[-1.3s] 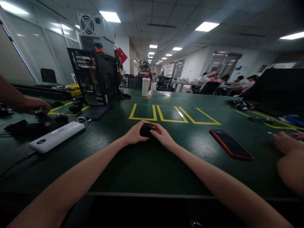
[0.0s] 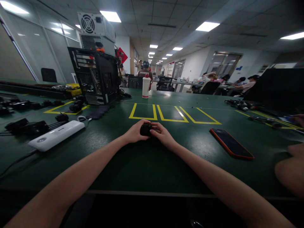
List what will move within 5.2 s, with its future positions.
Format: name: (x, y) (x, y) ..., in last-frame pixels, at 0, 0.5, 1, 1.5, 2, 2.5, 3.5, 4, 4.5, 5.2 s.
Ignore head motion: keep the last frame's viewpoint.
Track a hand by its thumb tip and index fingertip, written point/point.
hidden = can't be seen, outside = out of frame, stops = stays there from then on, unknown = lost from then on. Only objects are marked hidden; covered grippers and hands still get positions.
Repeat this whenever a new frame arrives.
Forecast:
black computer mouse: (145, 130) (146, 130) (145, 130) (145, 129) (145, 129) (145, 130) (142, 127) (144, 131) (135, 181) (119, 187)
black mouse cover shell: hidden hidden hidden hidden hidden hidden (157, 132) (165, 138) (156, 183) hidden
left hand: (149, 137)/(151, 123) (149, 137)/(150, 123) (148, 137)/(150, 123) (149, 137)/(151, 123) (149, 137)/(151, 123) (149, 137)/(150, 123) (147, 132)/(145, 121) (148, 138)/(146, 125) (134, 197)/(145, 163) (124, 202)/(135, 179)
right hand: (151, 131)/(150, 125) (151, 131)/(151, 128) (151, 133)/(152, 128) (150, 135)/(151, 127) (150, 134)/(151, 127) (151, 132)/(151, 126) (153, 137)/(154, 128) (163, 142)/(160, 135) (157, 198)/(148, 168) (121, 207)/(127, 171)

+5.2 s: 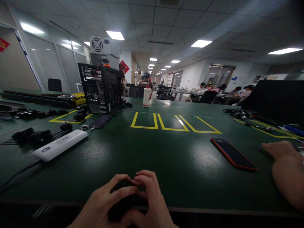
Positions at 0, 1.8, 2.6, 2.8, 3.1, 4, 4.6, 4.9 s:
black computer mouse: (122, 200) (99, 150) (151, 137) stops
left hand: (127, 218)/(138, 192) (114, 154)/(117, 141) (155, 145)/(156, 130) stops
right hand: (124, 222)/(130, 182) (168, 167)/(164, 159) (155, 140)/(154, 134) stops

